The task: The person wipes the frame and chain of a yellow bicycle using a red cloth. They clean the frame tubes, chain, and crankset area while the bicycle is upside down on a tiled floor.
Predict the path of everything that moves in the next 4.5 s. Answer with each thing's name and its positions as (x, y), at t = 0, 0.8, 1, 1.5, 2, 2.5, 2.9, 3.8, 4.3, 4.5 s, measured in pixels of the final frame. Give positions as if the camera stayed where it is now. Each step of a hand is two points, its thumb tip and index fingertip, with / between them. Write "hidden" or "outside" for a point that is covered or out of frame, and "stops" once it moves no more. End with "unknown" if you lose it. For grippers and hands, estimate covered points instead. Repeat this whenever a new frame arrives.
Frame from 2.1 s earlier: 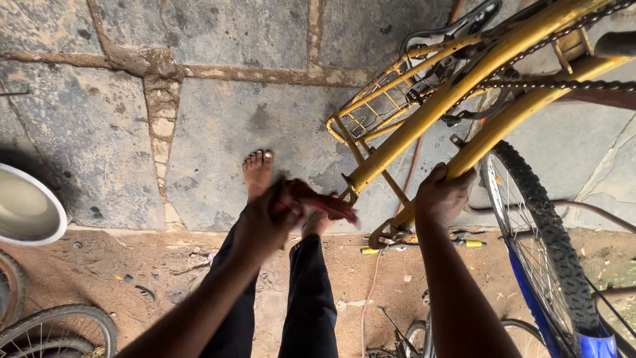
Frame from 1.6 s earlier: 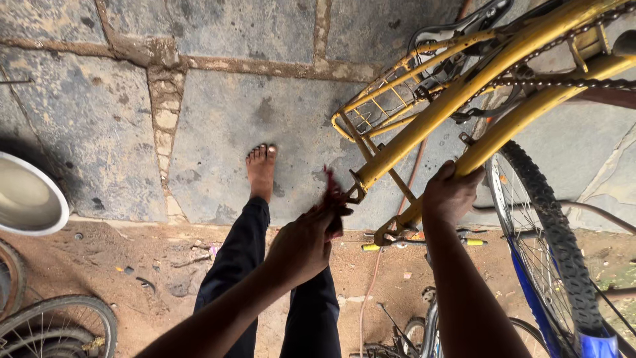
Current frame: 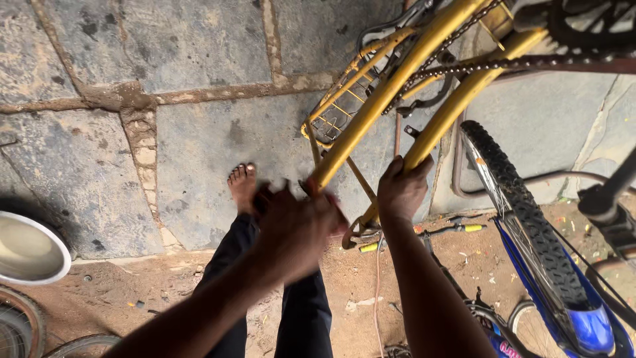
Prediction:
red cloth: (323, 207) (359, 217) (336, 228) (353, 212) (312, 252) (307, 274) (330, 257) (347, 265) (339, 201) (346, 211)
left hand: (332, 237)/(326, 225) (372, 223)/(366, 208) (342, 214)/(345, 212) (372, 224)/(368, 214) (311, 226)/(315, 221) (292, 268)/(306, 260) (274, 258)/(275, 244) (309, 283)/(315, 270) (332, 217)/(331, 205) (332, 219)/(331, 205)
right hand: (401, 156)/(423, 152) (402, 154)/(417, 151) (401, 153)/(415, 149) (401, 153)/(417, 150) (402, 154)/(418, 149) (325, 268)/(316, 258) (391, 272)/(382, 270) (402, 273)/(398, 269) (406, 215)/(402, 212) (371, 214)/(367, 213)

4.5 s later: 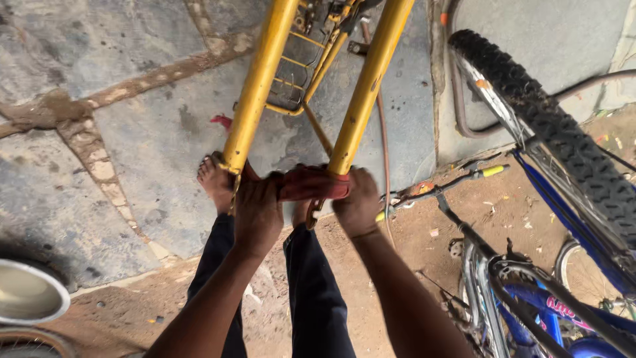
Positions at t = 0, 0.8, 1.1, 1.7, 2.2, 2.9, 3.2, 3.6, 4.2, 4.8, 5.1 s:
red cloth: (308, 184) (327, 158) (310, 182) (288, 185) (269, 187) (309, 194) (307, 213) (338, 158) (308, 172) (289, 221) (35, 250)
left hand: (288, 198)/(282, 181) (306, 194)/(299, 188) (262, 205)/(265, 190) (228, 218)/(226, 213) (228, 202)/(225, 191) (224, 219)/(238, 213) (204, 257)/(211, 256) (251, 209)/(264, 210) (271, 176)/(267, 166) (161, 276)/(167, 267) outside
right hand: (345, 181)/(339, 181) (321, 156)/(324, 143) (328, 191)/(330, 182) (361, 208)/(360, 209) (320, 200)/(321, 201) (420, 202)/(413, 215) (378, 243)/(382, 250) (459, 138)/(451, 150) (352, 182)/(358, 179) (396, 229)/(390, 235) (323, 263)/(303, 266)

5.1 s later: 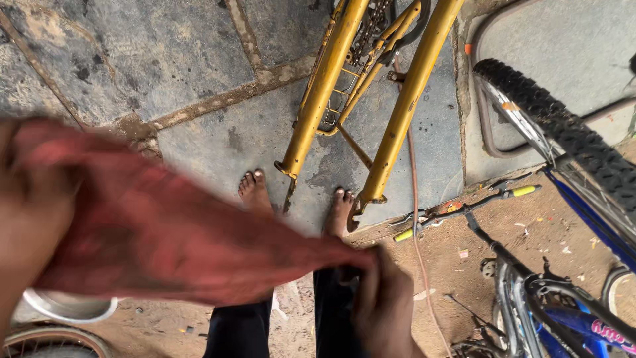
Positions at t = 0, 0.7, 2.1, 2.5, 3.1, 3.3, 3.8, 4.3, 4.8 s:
red cloth: (169, 229) (247, 150) (284, 161) (149, 185) (315, 222) (302, 212) (307, 195) (328, 187) (323, 179)
left hand: (50, 173)/(59, 164) (194, 120)/(195, 118) (251, 153)/(249, 152) (162, 227)/(156, 225) (296, 141)/(276, 128) (343, 111)/(321, 85) (336, 117)/(323, 93) (340, 113)/(327, 86) (338, 112)/(323, 91)
right hand: (377, 253)/(358, 257) (278, 192)/(279, 192) (283, 202)/(291, 193) (300, 226)/(302, 217) (337, 228)/(316, 220) (312, 210)/(295, 187) (309, 181)/(294, 170) (318, 207)/(332, 184) (316, 201)/(317, 180)

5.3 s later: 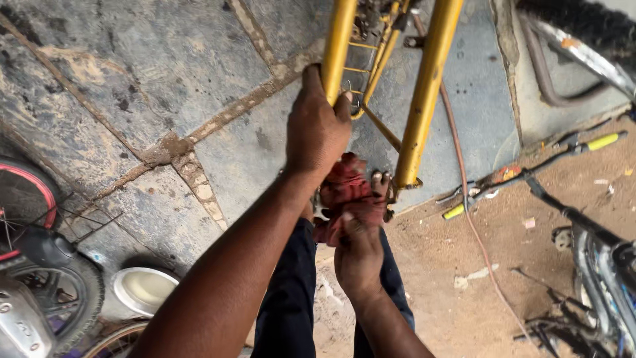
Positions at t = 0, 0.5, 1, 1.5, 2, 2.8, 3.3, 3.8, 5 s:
red cloth: (350, 199) (334, 195) (311, 183) (305, 182) (344, 193) (338, 281) (354, 213) (441, 210) (424, 192)
left hand: (347, 95)/(324, 70) (343, 95)/(317, 73) (348, 104)/(322, 79) (339, 105)/(318, 84) (341, 105)/(316, 81) (338, 98)/(317, 73) (340, 104)/(319, 74) (340, 95)/(325, 76) (344, 99)/(334, 83)
right hand: (344, 215)/(339, 210) (330, 206)/(327, 189) (293, 239)/(286, 224) (285, 223)/(282, 196) (359, 237)/(347, 210) (342, 287)/(338, 259) (342, 246)/(357, 226) (455, 238)/(452, 226) (421, 223)/(428, 210)

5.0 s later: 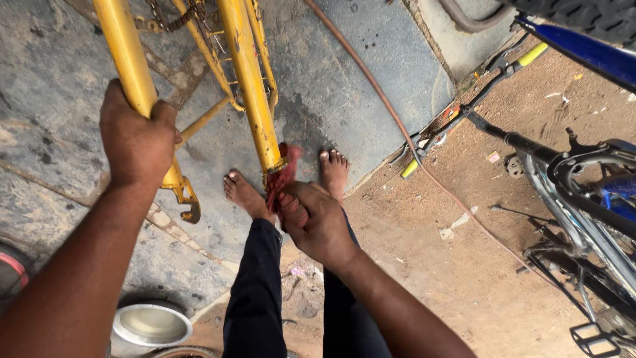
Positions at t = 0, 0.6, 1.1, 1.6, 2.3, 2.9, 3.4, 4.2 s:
red cloth: (282, 181) (283, 205) (274, 74) (186, 101) (252, 142) (194, 257) outside outside
left hand: (165, 110)/(147, 97) (162, 99)/(139, 83) (154, 102)/(133, 90) (142, 103)/(119, 96) (137, 103)/(113, 92) (151, 108)/(127, 96) outside outside
right hand: (290, 213)/(287, 199) (290, 223)/(292, 212) (260, 107)/(269, 60) (180, 77)/(181, 68) (262, 176)/(262, 149) (186, 273)/(217, 249) outside outside

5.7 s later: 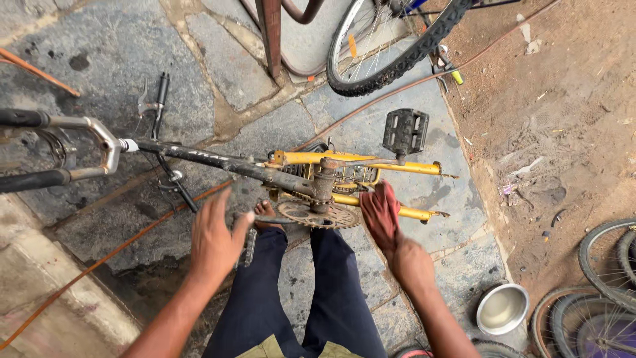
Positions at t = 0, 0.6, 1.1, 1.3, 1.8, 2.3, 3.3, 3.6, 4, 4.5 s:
red cloth: (381, 214) (257, 302) (214, 306) (101, 338) (150, 283) (269, 189) (428, 198) outside (517, 242) (479, 261)
bicycle pedal and crank: (405, 132) (405, 132) (405, 132) (425, 141) (371, 127) (353, 119) (423, 137) stops
left hand: (250, 217)/(228, 190) (329, 354)/(328, 318) (177, 326)/(175, 301) (57, 320)/(72, 299) (124, 268)/(138, 246) (246, 182)/(248, 154) (335, 168)/(329, 166) (314, 168)/(312, 157) (442, 310)/(485, 246) (440, 276)/(470, 266)
right hand: (383, 244)/(394, 235) (322, 349)/(322, 337) (406, 219)/(395, 211) (413, 165)/(404, 160) (342, 180)/(363, 176) (362, 182)/(361, 167) (585, 270)/(574, 267) (608, 255)/(628, 245) (559, 252)/(549, 227) (502, 287)/(514, 278)

